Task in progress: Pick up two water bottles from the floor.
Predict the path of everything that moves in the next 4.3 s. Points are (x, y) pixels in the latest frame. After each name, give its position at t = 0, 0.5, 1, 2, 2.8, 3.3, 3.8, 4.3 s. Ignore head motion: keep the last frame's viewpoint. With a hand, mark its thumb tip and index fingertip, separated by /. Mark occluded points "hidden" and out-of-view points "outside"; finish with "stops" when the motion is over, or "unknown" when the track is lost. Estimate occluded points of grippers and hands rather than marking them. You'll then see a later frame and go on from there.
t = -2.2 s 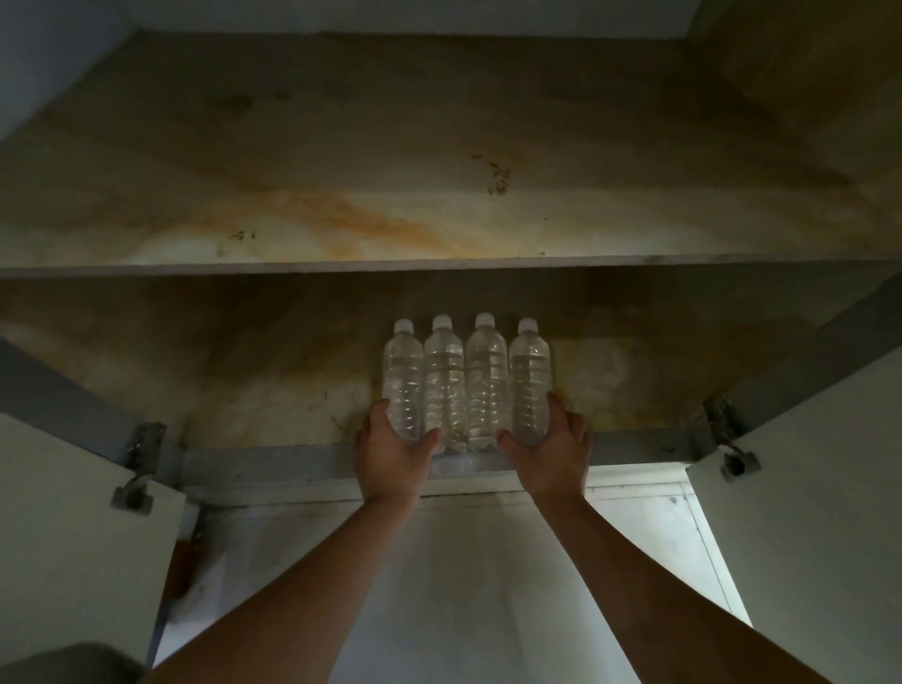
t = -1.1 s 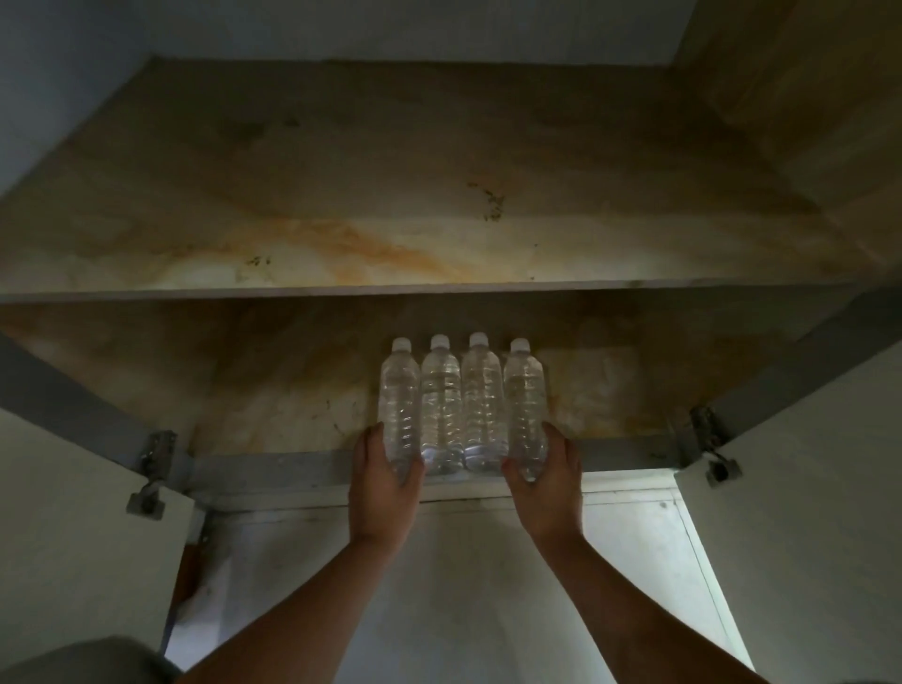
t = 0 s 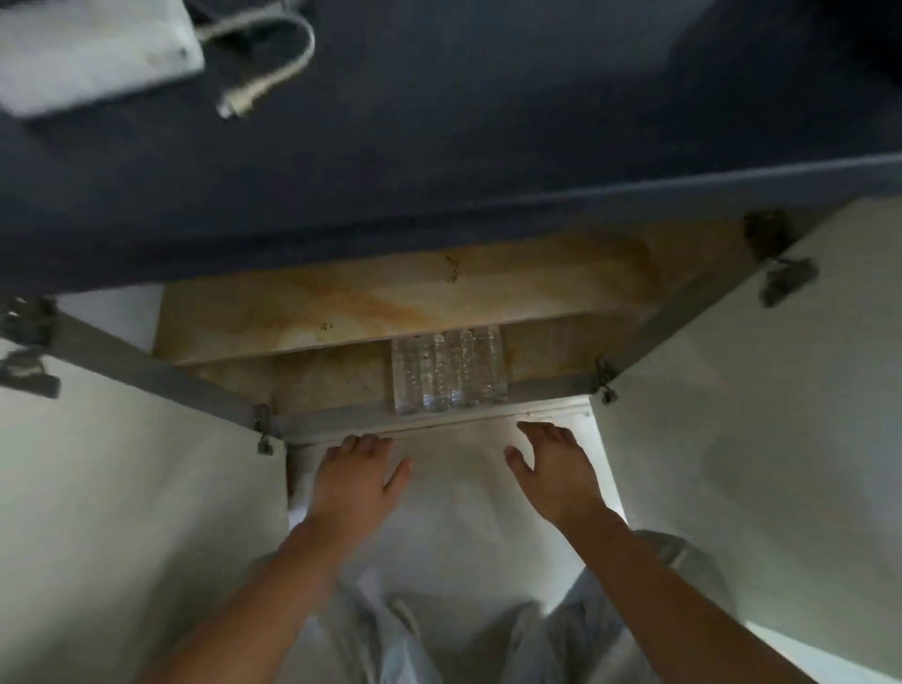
right hand: (511, 444)/(522, 420) outside/(888, 465) unknown

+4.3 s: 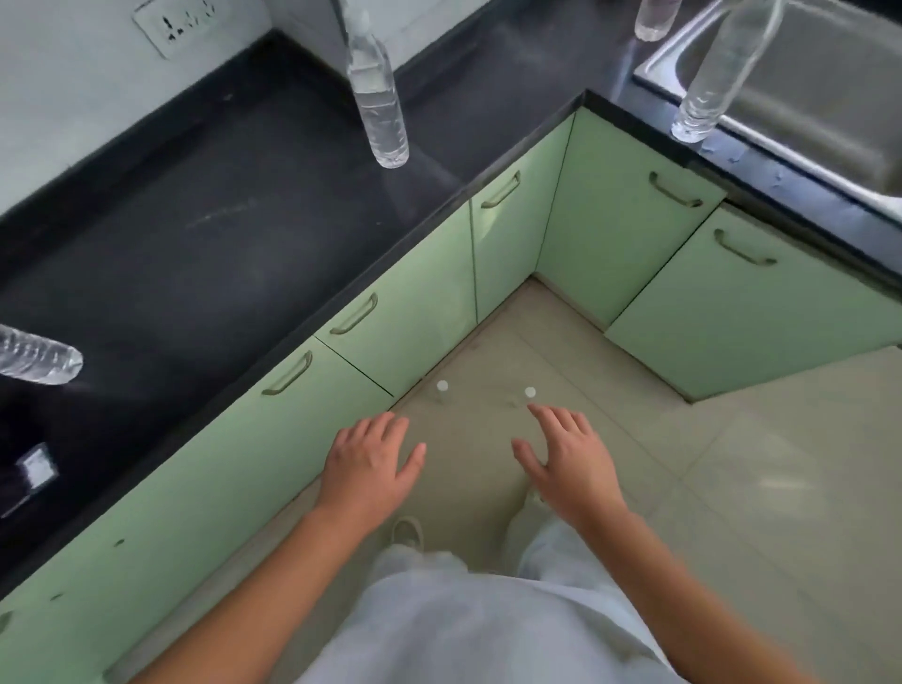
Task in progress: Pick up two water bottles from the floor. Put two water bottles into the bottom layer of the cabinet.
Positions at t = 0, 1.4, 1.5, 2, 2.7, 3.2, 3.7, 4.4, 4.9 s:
clear water bottle with white cap: (444, 395) (444, 395) (444, 395) (447, 397) (447, 352) (436, 322) (404, 357) outside outside
clear water bottle with white cap: (524, 399) (524, 399) (524, 399) (521, 397) (525, 339) (545, 346) (562, 316) (442, 646) outside
left hand: (418, 447)/(398, 435) (449, 404)/(436, 382) (449, 402)/(439, 382) (456, 405)/(442, 397) (462, 360)/(437, 353) (457, 341)/(420, 312) (434, 365)/(382, 356) outside outside
right hand: (519, 438)/(534, 410) (530, 409)/(534, 384) (529, 407)/(533, 383) (517, 407)/(528, 395) (514, 349)/(532, 331) (532, 359)/(557, 334) (552, 337)/(568, 301) (463, 678)/(418, 628) outside

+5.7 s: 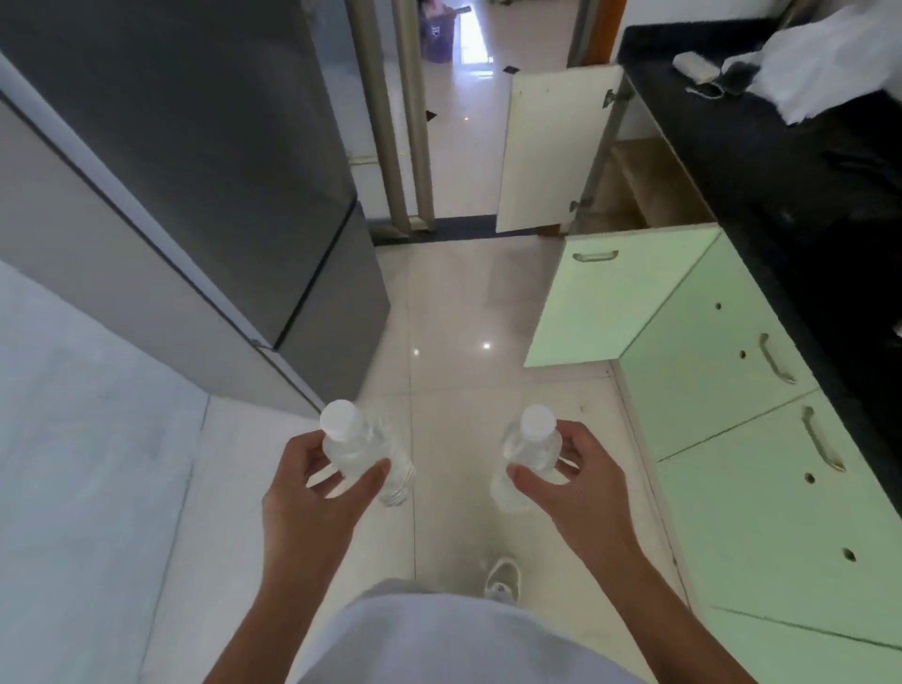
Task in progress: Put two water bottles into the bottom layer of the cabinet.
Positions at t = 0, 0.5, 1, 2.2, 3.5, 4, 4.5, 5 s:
clear water bottle with white cap: (369, 454) (325, 254) (418, 140) (542, 54) (603, 128) (599, 229) (611, 244) (601, 248)
clear water bottle with white cap: (526, 458) (430, 266) (498, 169) (576, 76) (610, 139) (605, 239) (617, 258) (610, 258)
left hand: (385, 472)/(345, 443) (345, 275)/(314, 256) (428, 163)/(408, 146) (538, 69)/(539, 57) (601, 137)/(606, 134) (595, 236)/(602, 232) (615, 244)/(619, 243) (627, 239)/(616, 257)
right hand: (507, 478)/(537, 437) (423, 286)/(446, 259) (488, 187)/(510, 170) (565, 93)/(587, 87) (607, 148)/(617, 155) (606, 243)/(614, 248) (625, 259)/(626, 263) (631, 254)/(623, 261)

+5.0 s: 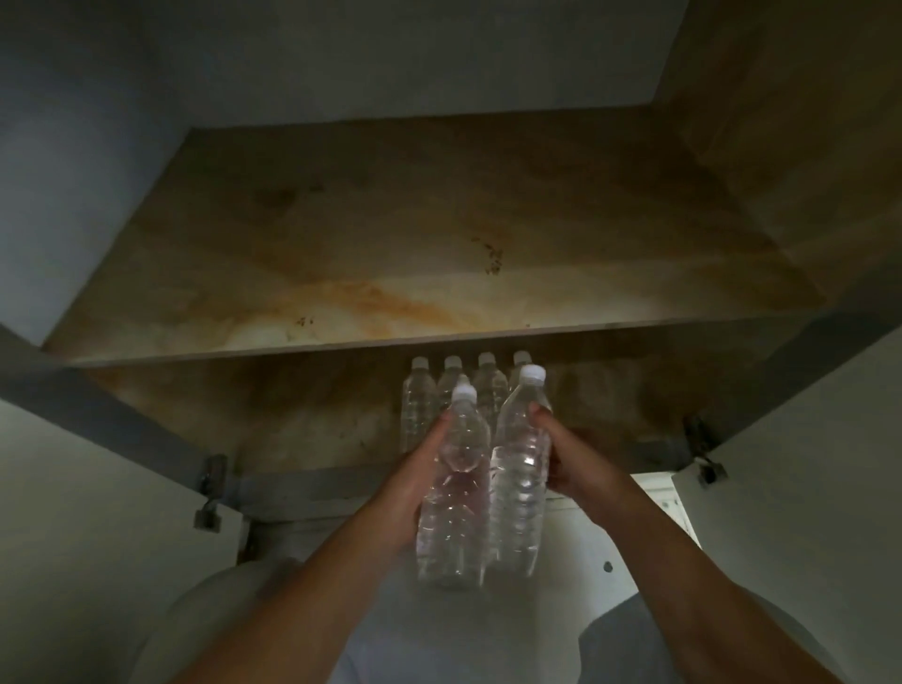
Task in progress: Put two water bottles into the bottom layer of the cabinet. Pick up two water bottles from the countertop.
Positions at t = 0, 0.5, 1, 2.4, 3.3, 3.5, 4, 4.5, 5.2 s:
clear water bottle with white cap: (457, 491) (431, 438) (424, 418) (431, 410) (433, 411) (435, 391) (435, 391) (435, 391) hidden
clear water bottle with white cap: (521, 475) (517, 438) (523, 415) (516, 406) (518, 409) (534, 407) (534, 407) (534, 407) hidden
left hand: (464, 409)/(476, 447) (450, 411)/(427, 405) (443, 397)/(420, 393) (454, 453)/(425, 417) (447, 448)/(426, 409) (443, 461)/(416, 439) unknown
right hand: (523, 408)/(512, 434) (503, 389)/(514, 410) (517, 363)/(530, 387) (513, 441)/(525, 418) (520, 446)/(530, 418) (527, 470)/(546, 434) unknown

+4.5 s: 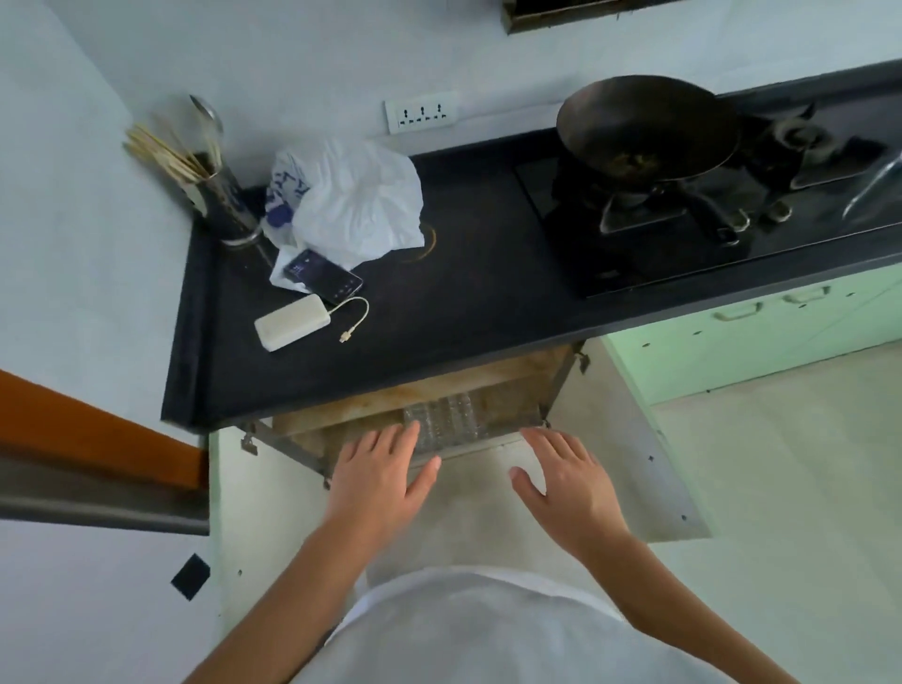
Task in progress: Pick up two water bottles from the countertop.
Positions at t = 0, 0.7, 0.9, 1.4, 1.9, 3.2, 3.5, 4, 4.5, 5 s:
left hand: (431, 459)/(409, 433) (720, 652)/(707, 599) outside/(819, 680) outside/(871, 561) outside outside outside outside outside outside
right hand: (513, 462)/(524, 427) outside outside outside outside outside outside outside outside outside

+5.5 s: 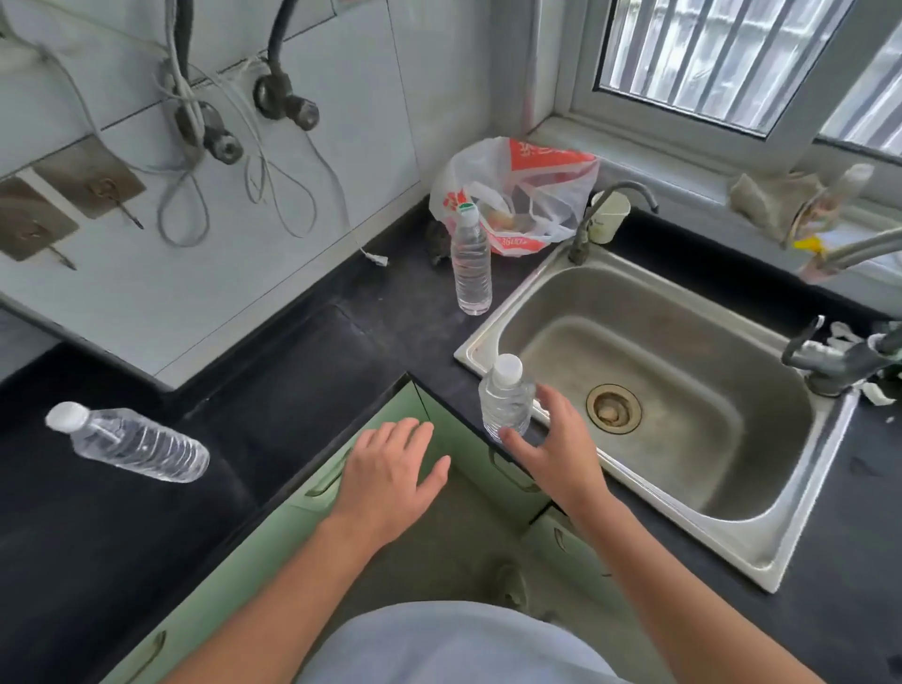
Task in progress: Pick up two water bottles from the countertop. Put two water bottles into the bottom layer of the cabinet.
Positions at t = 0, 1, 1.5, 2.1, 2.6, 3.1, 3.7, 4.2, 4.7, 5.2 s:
clear water bottle with white cap: (506, 399) (528, 321) (545, 330) (598, 371) (557, 440) outside outside outside hidden hidden
clear water bottle with green-and-white cap: (471, 261) (471, 261) (480, 256) (473, 336) (407, 457) outside outside hidden hidden hidden
left hand: (441, 456)/(421, 432) (456, 283)/(439, 264) (490, 276)/(479, 243) (492, 358)/(475, 330) (440, 476)/(410, 452) outside outside unknown
right hand: (502, 430)/(529, 391) (502, 342)/(531, 322) (514, 345)/(551, 329) (564, 395)/(597, 364) (540, 476)/(557, 421) outside outside outside unknown

